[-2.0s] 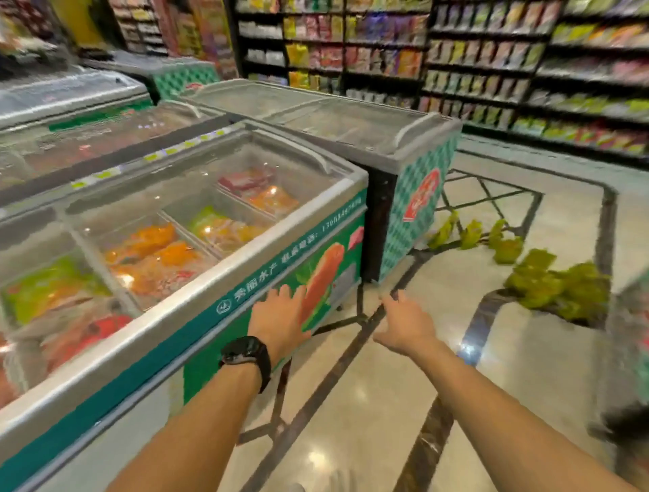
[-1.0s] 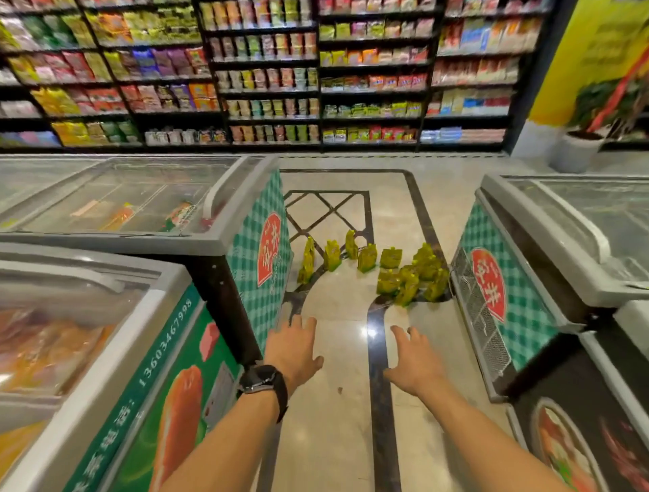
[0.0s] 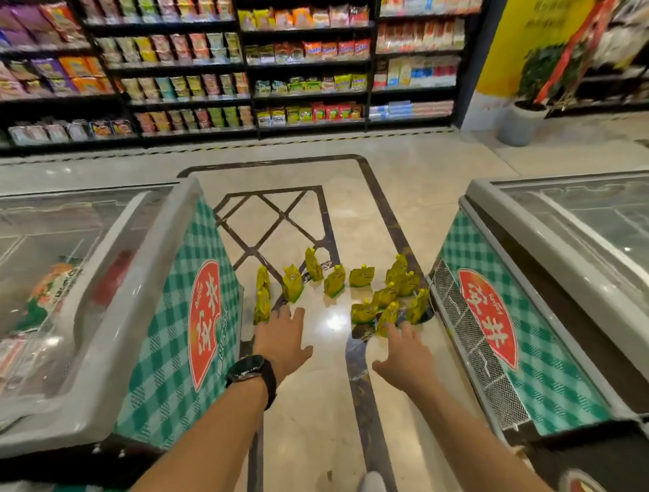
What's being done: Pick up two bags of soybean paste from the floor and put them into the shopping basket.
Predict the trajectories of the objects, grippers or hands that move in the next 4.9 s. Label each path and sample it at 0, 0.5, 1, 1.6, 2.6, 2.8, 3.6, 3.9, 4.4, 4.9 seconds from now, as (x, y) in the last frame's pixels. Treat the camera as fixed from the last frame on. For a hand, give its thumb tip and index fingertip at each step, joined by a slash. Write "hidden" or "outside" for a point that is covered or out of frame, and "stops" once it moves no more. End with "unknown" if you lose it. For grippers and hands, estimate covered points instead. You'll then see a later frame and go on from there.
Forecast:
yellow soybean paste pouch: (335, 281) (335, 281) (335, 281) (335, 281) (327, 284) (326, 285) stops
left hand: (313, 341)/(300, 309) (331, 256)/(319, 237) (329, 230)/(319, 218) (334, 272)/(331, 260) (327, 272)/(329, 266) (316, 275)/(328, 273) (327, 278)/(324, 272) (321, 285)/(320, 280) stops
right hand: (375, 357)/(385, 325) (379, 272)/(387, 251) (368, 237)/(373, 224) (357, 273)/(358, 262) (366, 271)/(363, 271) (363, 274)/(359, 274) (353, 276)/(361, 264) (355, 277)/(348, 264) (353, 278)/(353, 273) (352, 285)/(350, 277)

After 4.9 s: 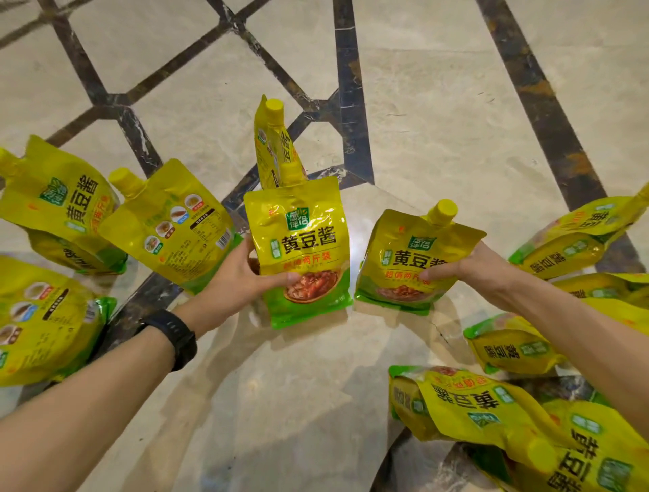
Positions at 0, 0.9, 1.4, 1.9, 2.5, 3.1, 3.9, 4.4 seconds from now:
yellow soybean paste pouch: (301, 251) (286, 285) (285, 293) (277, 293) hidden hidden hidden hidden
yellow soybean paste pouch: (415, 261) (376, 277) (371, 282) (380, 283) (631, 330) hidden hidden hidden
left hand: (296, 281)/(283, 238) (285, 310)/(276, 275) (297, 318)/(276, 277) (290, 320)/(272, 279) unknown
right hand: (419, 279)/(413, 243) (380, 290)/(372, 278) (362, 298)/(360, 273) (374, 298)/(367, 274) unknown

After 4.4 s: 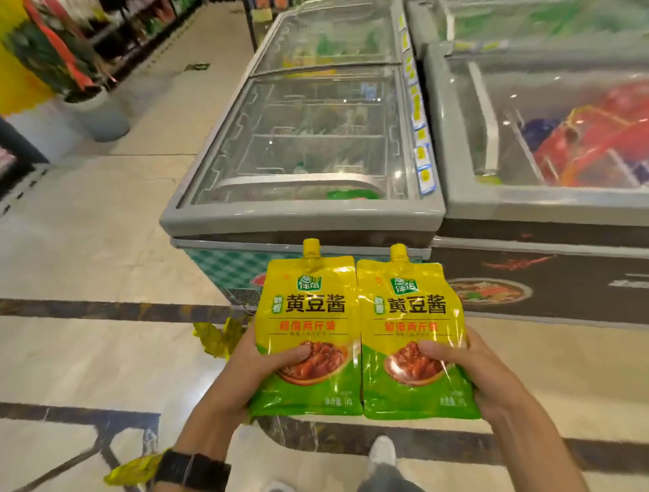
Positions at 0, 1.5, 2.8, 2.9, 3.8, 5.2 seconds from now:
yellow soybean paste pouch: (307, 335) outside outside outside outside outside
yellow soybean paste pouch: (414, 339) outside outside outside outside outside
left hand: (315, 365)/(300, 319) outside outside outside outside outside
right hand: (422, 367)/(410, 324) outside outside outside outside outside

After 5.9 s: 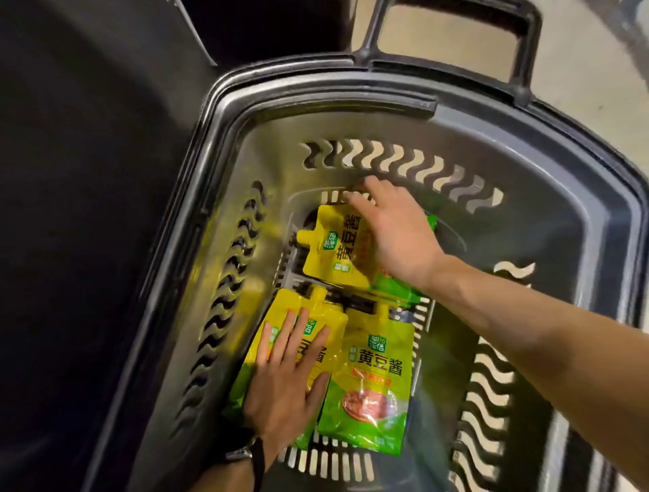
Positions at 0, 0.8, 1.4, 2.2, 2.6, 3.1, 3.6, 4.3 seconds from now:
yellow soybean paste pouch: (289, 357) (288, 357) (302, 393) (302, 393) (302, 393) hidden hidden hidden
right hand: (380, 242)/(351, 199) (363, 267)/(346, 228) unknown

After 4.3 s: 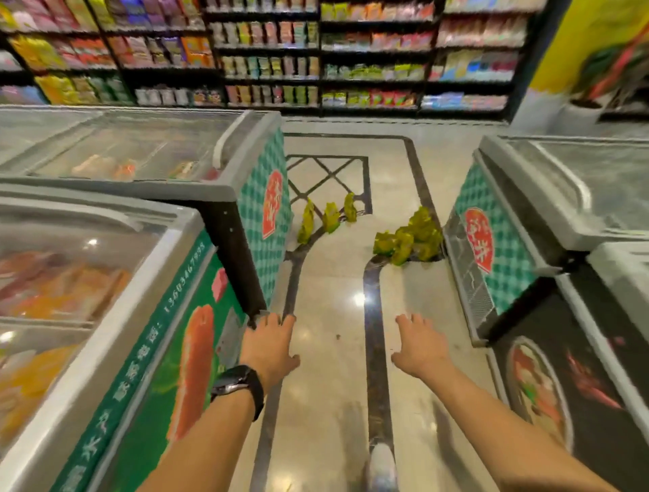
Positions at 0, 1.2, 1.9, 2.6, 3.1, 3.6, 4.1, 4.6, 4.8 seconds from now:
yellow soybean paste pouch: (384, 243) (384, 243) (384, 243) (384, 243) (381, 236) (375, 234) (375, 235) stops
yellow soybean paste pouch: (403, 249) (403, 249) (403, 249) (403, 249) (396, 243) (390, 245) stops
left hand: (300, 353)/(292, 314) (359, 191)/(357, 177) (393, 158)/(391, 150) (390, 232)/(391, 227) (384, 226)/(379, 226) (375, 223)/(381, 221) (380, 230)/(374, 228) (375, 228)/(373, 228) (373, 235)/(371, 233)
right hand: (392, 353)/(397, 318) (409, 205)/(416, 193) (421, 171)/(431, 167) (399, 234)/(410, 233) (398, 238)/(396, 228) (389, 238)/(393, 238) stops

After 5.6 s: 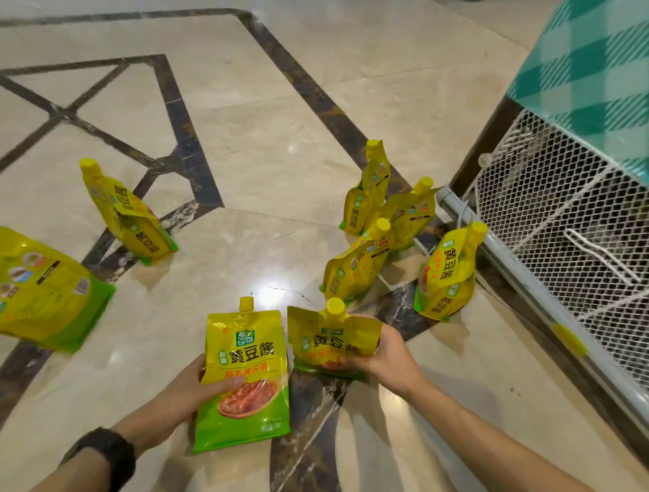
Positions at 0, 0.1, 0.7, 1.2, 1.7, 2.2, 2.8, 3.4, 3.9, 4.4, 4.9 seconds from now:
yellow soybean paste pouch: (243, 377) (245, 375) (245, 373) (235, 405) hidden hidden hidden hidden hidden hidden hidden
yellow soybean paste pouch: (333, 343) (334, 337) (335, 383) (347, 413) hidden hidden hidden hidden hidden hidden hidden
left hand: (246, 392)/(241, 357) (244, 389)/(235, 358) (251, 393)/(236, 359) (238, 425)/(234, 383) unknown
right hand: (337, 362)/(342, 323) (338, 357)/(339, 323) (327, 387)/(327, 363) (332, 432)/(338, 393) unknown

